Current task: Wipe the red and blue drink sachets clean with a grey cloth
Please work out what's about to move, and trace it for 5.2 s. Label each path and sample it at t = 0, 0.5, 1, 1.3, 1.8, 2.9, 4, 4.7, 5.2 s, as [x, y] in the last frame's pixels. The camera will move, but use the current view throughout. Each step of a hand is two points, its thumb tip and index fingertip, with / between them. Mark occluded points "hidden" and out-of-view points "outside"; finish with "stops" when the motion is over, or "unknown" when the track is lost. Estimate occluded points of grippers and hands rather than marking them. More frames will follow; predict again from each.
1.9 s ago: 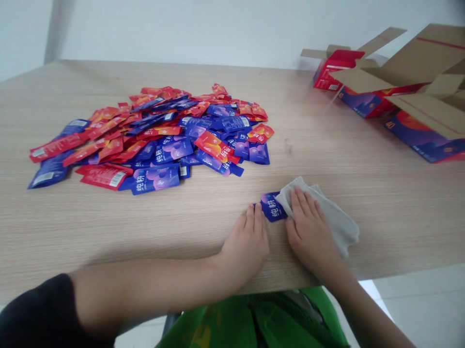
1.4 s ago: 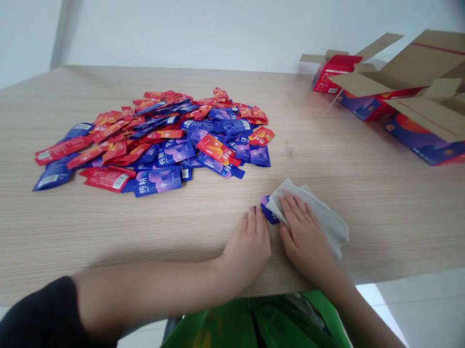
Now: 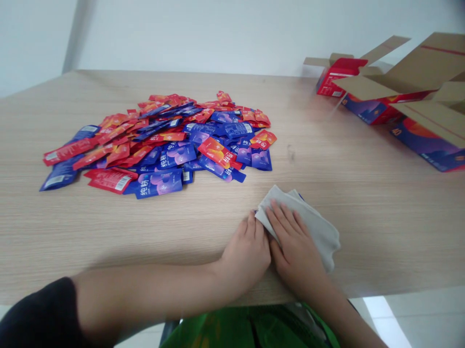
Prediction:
grey cloth: [302, 223] [318, 224] [320, 227] [323, 227] [315, 217] [328, 224] [309, 228] [317, 226] [331, 227]
right hand: [277, 238]/[266, 210] [286, 230]/[285, 205] [291, 235]/[285, 208] [292, 229]/[289, 204] [289, 224]/[280, 201] [299, 227]/[291, 203] [282, 243]/[271, 212] [289, 237]/[278, 209] [300, 229]/[295, 205]

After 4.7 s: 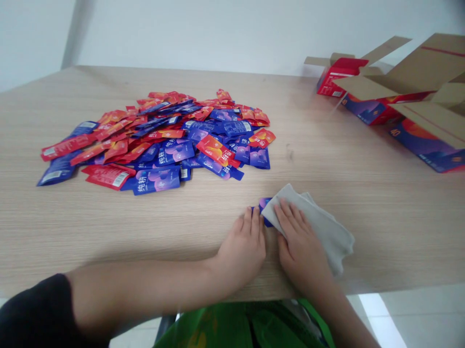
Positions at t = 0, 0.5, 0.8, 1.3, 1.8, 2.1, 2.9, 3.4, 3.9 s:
grey cloth: [312, 224] [326, 226] [301, 225] [314, 220] [326, 225] [308, 227] [325, 218] [325, 218] [316, 228]
right hand: [285, 235]/[275, 207] [296, 228]/[291, 204] [277, 240]/[265, 212] [289, 225]/[281, 202] [298, 232]/[286, 209] [285, 240]/[270, 212] [301, 223]/[288, 202] [300, 223]/[285, 200] [290, 242]/[271, 215]

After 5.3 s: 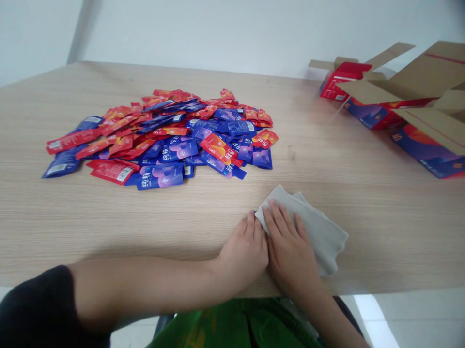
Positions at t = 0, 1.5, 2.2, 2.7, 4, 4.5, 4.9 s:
grey cloth: [306, 226] [324, 227] [324, 227] [327, 228] [326, 227] [328, 230] [306, 225]
right hand: [273, 234]/[267, 209] [289, 227]/[284, 206] [286, 226]/[284, 203] [290, 227]/[286, 204] [287, 227]/[285, 204] [292, 229]/[288, 206] [278, 234]/[269, 209]

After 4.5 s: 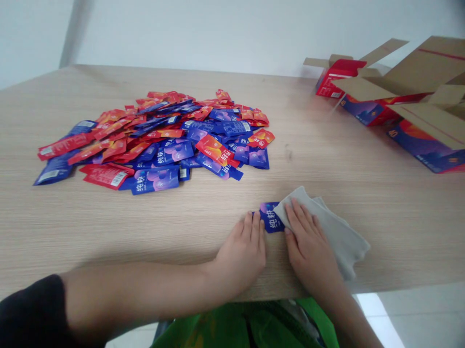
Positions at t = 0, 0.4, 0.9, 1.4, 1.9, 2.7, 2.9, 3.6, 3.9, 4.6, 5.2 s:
grey cloth: [325, 229] [303, 225] [303, 226] [312, 224] [325, 227] [310, 234] [323, 237] [304, 218] [326, 220] [310, 221] [288, 222]
right hand: [290, 229]/[285, 206] [276, 235]/[266, 210] [272, 237]/[263, 211] [280, 233]/[273, 208] [294, 232]/[284, 207] [291, 251]/[272, 226] [301, 250]/[282, 228] [287, 230]/[273, 207] [293, 222]/[282, 203] [274, 222]/[275, 199] [293, 212]/[303, 201]

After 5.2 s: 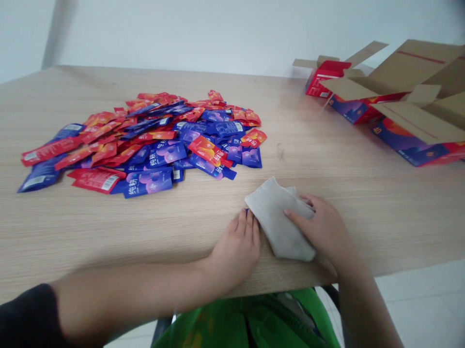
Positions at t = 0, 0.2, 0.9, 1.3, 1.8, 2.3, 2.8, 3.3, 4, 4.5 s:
grey cloth: [282, 219] [283, 221] [286, 220] [276, 216] [315, 207] [401, 119] [310, 178] [319, 173] stops
right hand: [286, 210]/[295, 198] [290, 210]/[296, 203] [301, 210]/[304, 211] [273, 242]/[271, 242] [339, 186]/[331, 182] [444, 75]/[428, 74] [313, 196]/[305, 193] [326, 164]/[321, 163] [342, 158]/[341, 150] [326, 163]/[331, 157]

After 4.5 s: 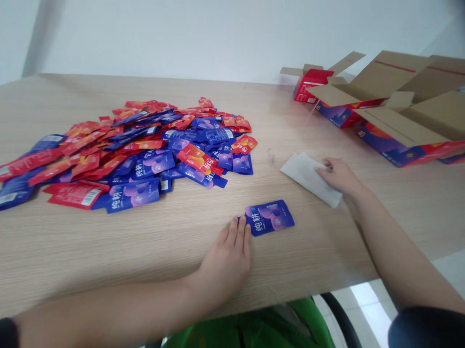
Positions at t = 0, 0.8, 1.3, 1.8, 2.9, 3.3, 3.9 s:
grey cloth: [312, 179] [312, 175] [353, 127] [299, 169] [303, 167] [306, 163] [305, 162]
right hand: [316, 167]/[321, 162] [320, 164]/[325, 166] [390, 91]/[392, 87] [289, 183]/[286, 182] [306, 153]/[305, 148] [292, 167]/[292, 155] [297, 175]/[289, 165]

